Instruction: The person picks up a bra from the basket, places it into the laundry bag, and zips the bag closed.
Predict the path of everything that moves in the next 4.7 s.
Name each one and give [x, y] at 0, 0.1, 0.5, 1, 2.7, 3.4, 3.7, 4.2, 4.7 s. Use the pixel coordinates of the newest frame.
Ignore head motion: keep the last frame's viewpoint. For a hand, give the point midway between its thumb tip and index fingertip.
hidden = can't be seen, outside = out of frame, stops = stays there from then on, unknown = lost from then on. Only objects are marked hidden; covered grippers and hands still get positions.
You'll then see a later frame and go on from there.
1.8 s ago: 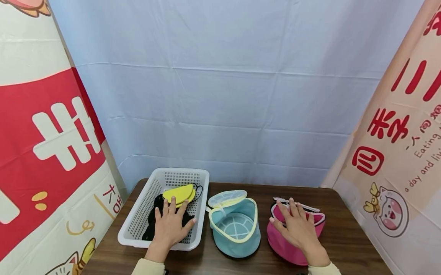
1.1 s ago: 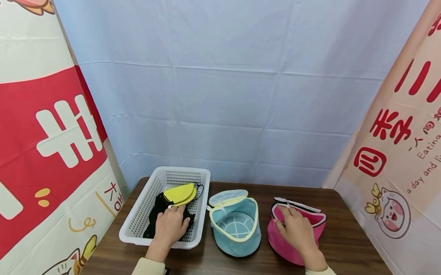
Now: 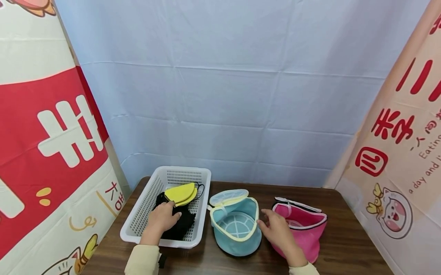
left hand: [182, 208] [181, 208] [181, 208] [178, 207] [166, 212] [167, 218] [166, 218] [169, 217] [173, 219]

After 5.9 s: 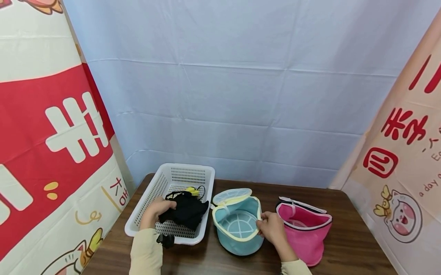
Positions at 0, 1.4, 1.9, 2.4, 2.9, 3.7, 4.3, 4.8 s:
black bra: [185, 210] [190, 209] [193, 204] [200, 200] [206, 198] [224, 199] [231, 204] [235, 210]
light blue mesh laundry bag: [238, 225] [239, 225] [238, 225] [239, 225] [241, 227] [240, 234] [240, 237] [240, 239]
left hand: [177, 206] [179, 204] [184, 202] [191, 199] [197, 196] [214, 195] [222, 203] [222, 206]

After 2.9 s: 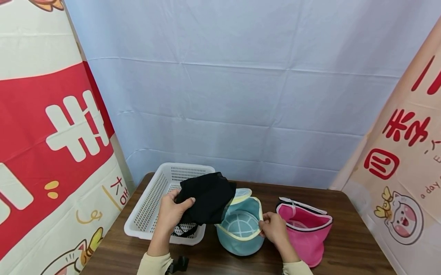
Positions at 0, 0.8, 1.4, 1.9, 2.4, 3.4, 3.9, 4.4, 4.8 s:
black bra: [206, 198] [224, 199] [231, 204] [235, 211] [229, 212] [234, 212] [235, 215] [236, 217] [237, 218]
light blue mesh laundry bag: [240, 228] [240, 234] [240, 238] stops
left hand: [197, 196] [214, 195] [222, 203] [222, 207] [218, 210] [225, 207] [228, 209] [234, 213] [238, 215]

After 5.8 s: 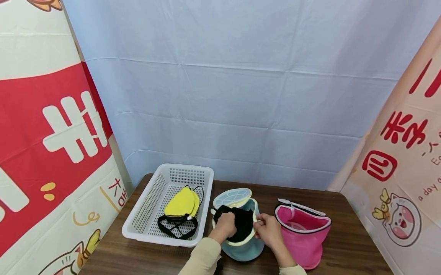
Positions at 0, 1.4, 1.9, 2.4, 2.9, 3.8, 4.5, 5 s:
light blue mesh laundry bag: [241, 241] [243, 238] [243, 237] [244, 239] [243, 239] [240, 234] stops
left hand: [239, 225] [248, 230] [248, 234] [252, 230] [248, 229] [225, 222] [220, 218] [220, 216]
right hand: [259, 221] [262, 222] [265, 222] [266, 222] [267, 223] [267, 222] [268, 225] [269, 226]

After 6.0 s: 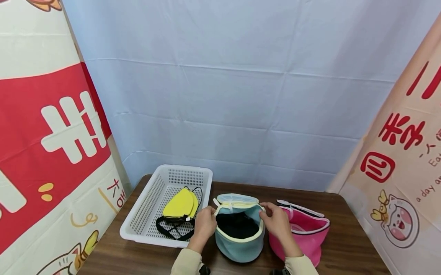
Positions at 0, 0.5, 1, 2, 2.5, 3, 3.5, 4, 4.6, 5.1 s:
light blue mesh laundry bag: [240, 231] [240, 231] [241, 231] [239, 231] [238, 230] [239, 229] [239, 227] [239, 224] stops
right hand: [264, 207] [261, 200] [259, 197] [258, 201] [261, 197] [261, 198] [262, 195] [262, 191] [262, 185] [262, 186]

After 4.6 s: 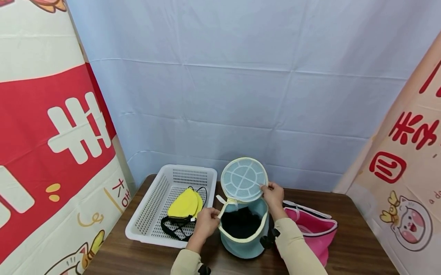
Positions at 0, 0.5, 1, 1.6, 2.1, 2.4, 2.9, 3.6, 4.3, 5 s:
right hand: [267, 185] [267, 187] [268, 189] [269, 194] [271, 198] [271, 200] [270, 206] [271, 202] [265, 204] [268, 205]

